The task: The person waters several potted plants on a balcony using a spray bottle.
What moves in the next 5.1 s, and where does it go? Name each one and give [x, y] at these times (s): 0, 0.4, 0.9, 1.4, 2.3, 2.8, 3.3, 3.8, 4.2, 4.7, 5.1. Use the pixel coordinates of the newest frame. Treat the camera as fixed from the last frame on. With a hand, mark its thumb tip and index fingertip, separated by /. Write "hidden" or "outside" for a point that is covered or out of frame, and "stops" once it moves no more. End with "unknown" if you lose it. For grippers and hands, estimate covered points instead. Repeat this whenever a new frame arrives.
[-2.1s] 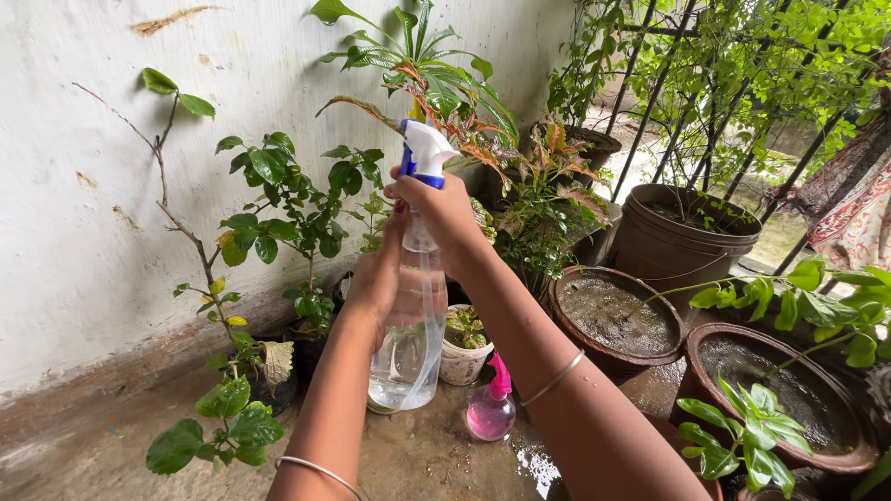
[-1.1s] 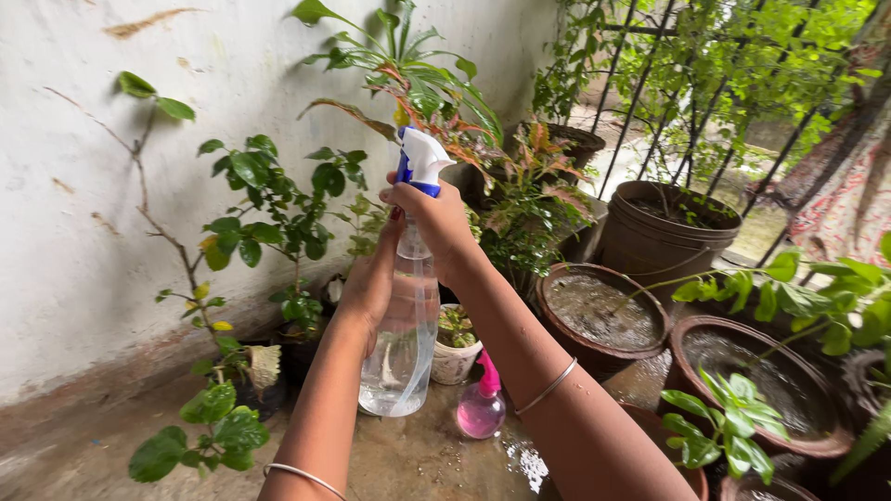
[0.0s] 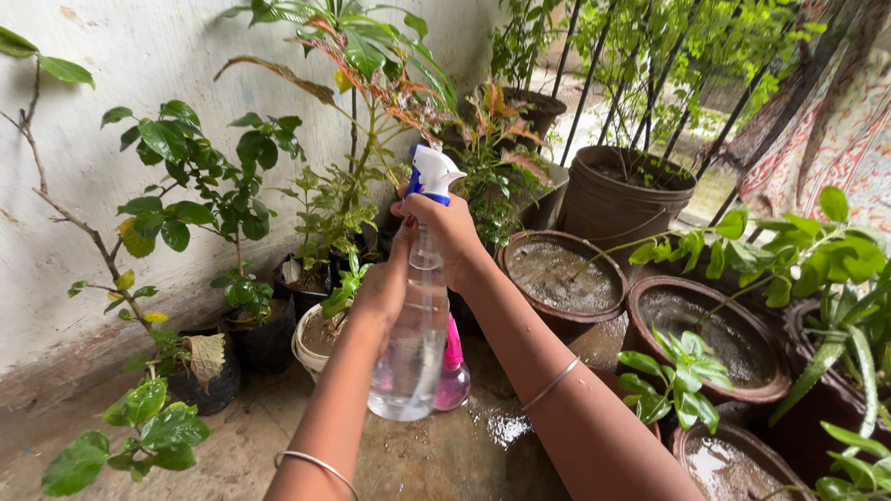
clear spray bottle with white and blue trigger: [420, 295] [425, 289] [436, 288] [450, 305] [482, 325] [502, 317] [487, 288] [475, 284] [468, 285] [490, 274] [504, 289]
left hand: [401, 233]/[431, 281] [410, 224]/[436, 274] [423, 224]/[447, 275] [428, 245]/[457, 286] [463, 277]/[475, 310] [490, 270]/[498, 305] [471, 238]/[489, 272] [461, 228]/[471, 267] [455, 226]/[466, 264] [482, 216]/[489, 250] [497, 232]/[506, 272]
right hand: [405, 206]/[398, 207] [417, 203]/[413, 201] [427, 204]/[427, 203] [434, 225]/[430, 221] [456, 260]/[440, 244] [482, 255]/[461, 233] [459, 216]/[449, 207] [454, 207]/[449, 202] [451, 206]/[448, 207] [483, 195]/[477, 195] [493, 216]/[485, 213]

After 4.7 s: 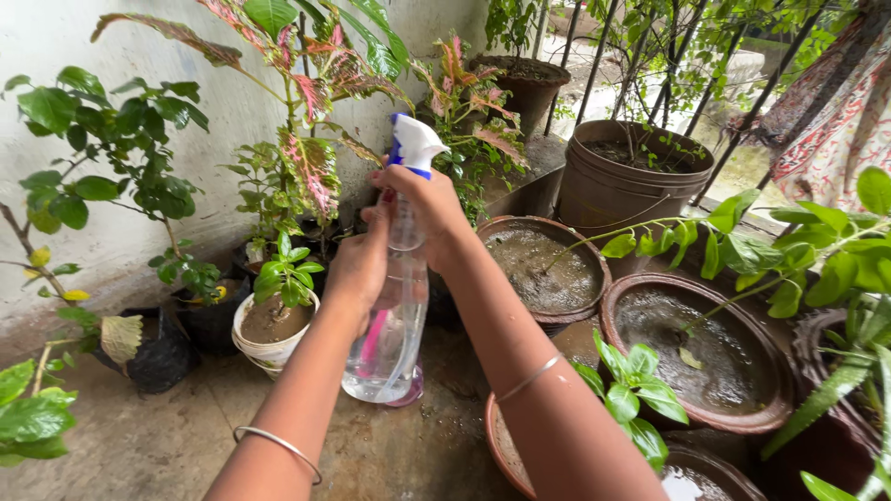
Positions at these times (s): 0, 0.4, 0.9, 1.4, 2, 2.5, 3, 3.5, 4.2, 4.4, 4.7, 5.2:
clear spray bottle with white and blue trigger: [398, 270] [421, 288] [422, 300] [381, 286] [342, 243] [274, 239] [251, 248] [241, 260] [237, 276] [242, 283] [247, 302] [265, 299]
left hand: [383, 203]/[410, 242] [406, 221]/[432, 267] [404, 237]/[427, 277] [356, 214]/[396, 259] [290, 194]/[360, 239] [213, 164]/[302, 231] [172, 178]/[279, 227] [151, 201]/[257, 216] [148, 218]/[263, 237] [150, 227]/[259, 243] [176, 245]/[265, 264] [204, 250]/[278, 261]
right hand: [385, 177]/[383, 177] [407, 203]/[404, 198] [403, 214]/[396, 202] [351, 189]/[352, 176] [296, 140]/[311, 134] [220, 117]/[252, 98] [190, 144]/[234, 138] [179, 165]/[248, 128] [171, 188]/[238, 150] [185, 194]/[242, 174] [193, 217]/[244, 199] [216, 225]/[256, 210]

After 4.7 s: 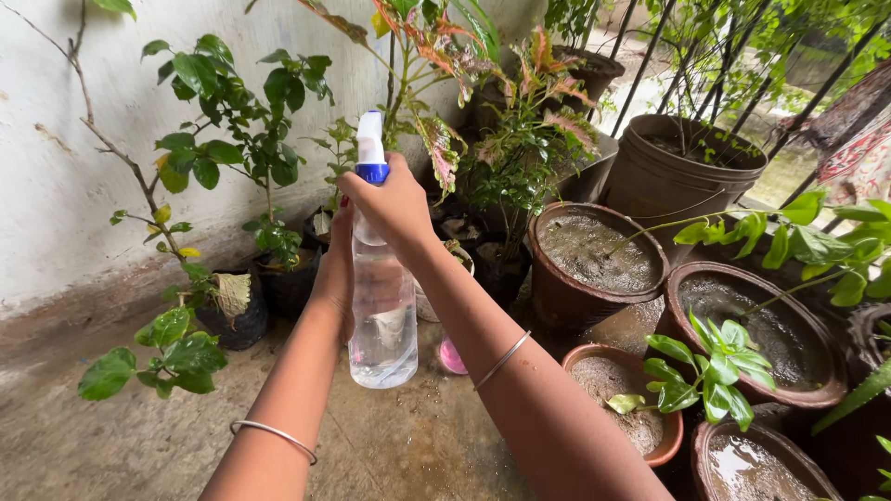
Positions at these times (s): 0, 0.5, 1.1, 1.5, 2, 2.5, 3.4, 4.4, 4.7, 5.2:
clear spray bottle with white and blue trigger: [380, 262] [388, 261] [383, 256] [381, 272] [376, 273] [394, 268] [379, 245] [359, 273] [352, 279] [368, 264]
left hand: [340, 204]/[387, 230] [352, 211]/[391, 228] [351, 207]/[378, 234] [350, 215]/[389, 259] [349, 217]/[380, 262] [373, 208]/[396, 259] [353, 203]/[387, 240] [338, 220]/[376, 262] [332, 226]/[374, 271] [353, 213]/[387, 259]
right hand: [346, 180]/[375, 167] [355, 190]/[377, 180] [354, 178]/[374, 176] [356, 192]/[371, 198] [356, 193]/[364, 196] [377, 187]/[380, 192] [360, 163]/[360, 154] [344, 192]/[349, 200] [342, 199]/[343, 205] [357, 178]/[354, 178]

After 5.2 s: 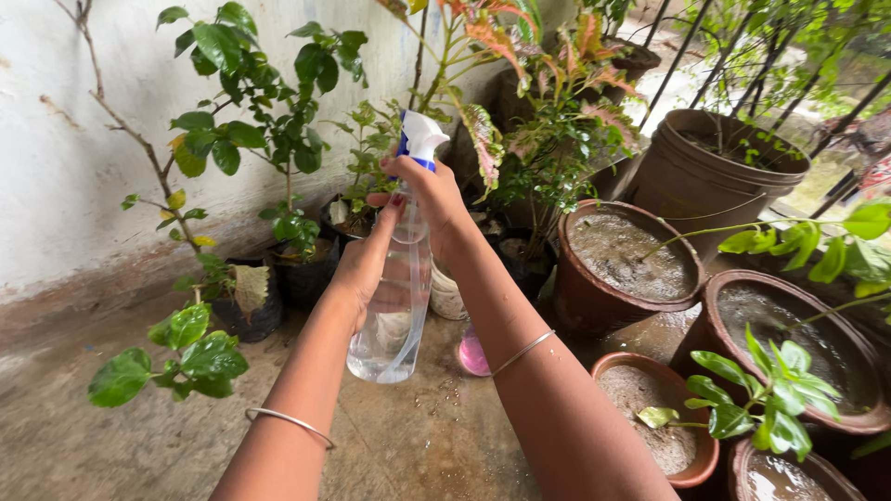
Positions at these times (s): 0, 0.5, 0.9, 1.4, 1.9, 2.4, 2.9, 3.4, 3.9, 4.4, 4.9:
clear spray bottle with white and blue trigger: [401, 259] [440, 267] [447, 278] [425, 288] [451, 274] [477, 291] [490, 292] [476, 303] [449, 307] [440, 292] [434, 314]
left hand: [389, 202]/[419, 253] [427, 210]/[454, 254] [437, 220]/[462, 263] [417, 229]/[444, 275] [447, 208]/[462, 263] [465, 224]/[479, 260] [478, 230]/[501, 278] [463, 238]/[444, 241] [430, 249]/[432, 255] [425, 218]/[442, 268] [405, 242]/[422, 268]
right hand: [394, 165]/[390, 164] [429, 178]/[428, 177] [435, 188]/[430, 191] [417, 195]/[410, 201] [446, 181]/[438, 180] [462, 196]/[458, 207] [474, 199]/[466, 207] [459, 212]/[451, 218] [434, 220]/[434, 226] [428, 198]/[437, 199] [424, 220]/[439, 227]

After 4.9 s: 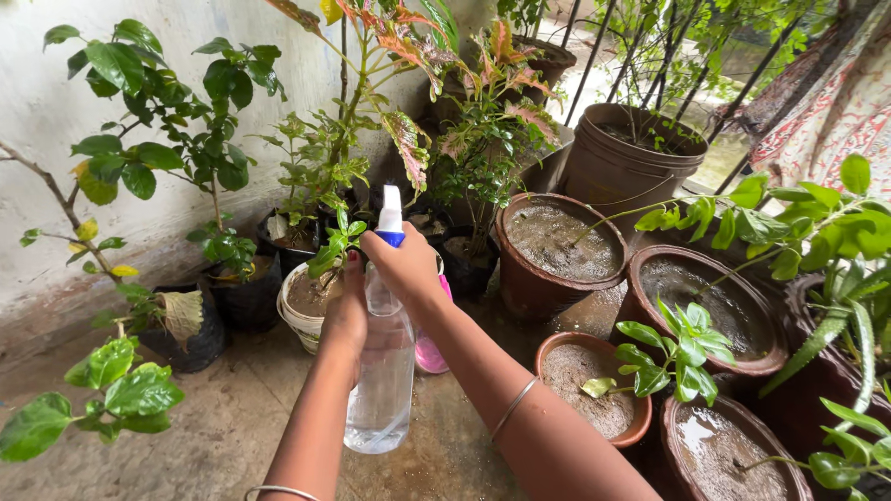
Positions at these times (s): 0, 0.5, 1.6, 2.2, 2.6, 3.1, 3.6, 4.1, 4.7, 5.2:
clear spray bottle with white and blue trigger: [384, 328] [372, 331] [384, 348] [394, 360] [400, 376] [426, 364] [418, 359] [382, 363] [355, 377] [381, 370]
left hand: [349, 261]/[370, 285] [345, 265]/[364, 294] [355, 283]/[371, 318] [362, 296]/[382, 332] [369, 314]/[383, 348] [397, 299]/[427, 316] [393, 295]/[425, 323] [347, 295]/[373, 316] [333, 304]/[357, 333] [356, 304]/[371, 337]
right hand: [366, 237]/[383, 243] [353, 249]/[361, 237] [359, 267]/[360, 262] [368, 274]/[365, 270] [377, 291]/[369, 282] [401, 280]/[392, 271] [397, 276]/[394, 266] [355, 275]/[360, 271] [340, 284]/[344, 286] [364, 279]/[365, 284]

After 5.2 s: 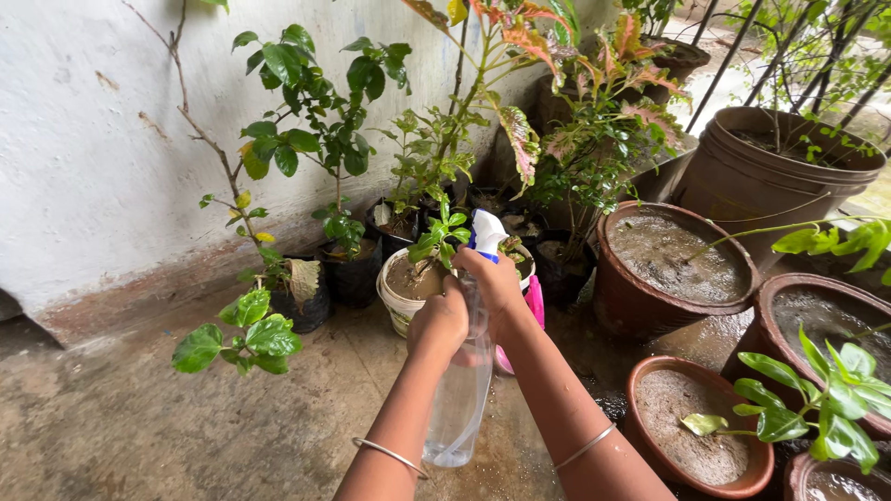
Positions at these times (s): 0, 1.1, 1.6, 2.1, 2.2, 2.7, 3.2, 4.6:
clear spray bottle with white and blue trigger: [466, 345] [478, 368] [468, 369] [467, 364] [472, 362] [485, 354] [473, 365] [498, 288]
left hand: [448, 279]/[458, 313] [458, 297]/[481, 329] [440, 306]/[456, 338] [434, 306]/[451, 335] [439, 304]/[455, 334] [454, 294]/[467, 322] [440, 304]/[456, 332] [468, 225]/[499, 255]
right hand: [460, 255]/[459, 261] [461, 277]/[458, 280] [447, 286]/[447, 280] [440, 286]/[439, 282] [449, 283]/[451, 283] [464, 274]/[462, 268] [446, 286]/[448, 284] [474, 207]/[474, 197]

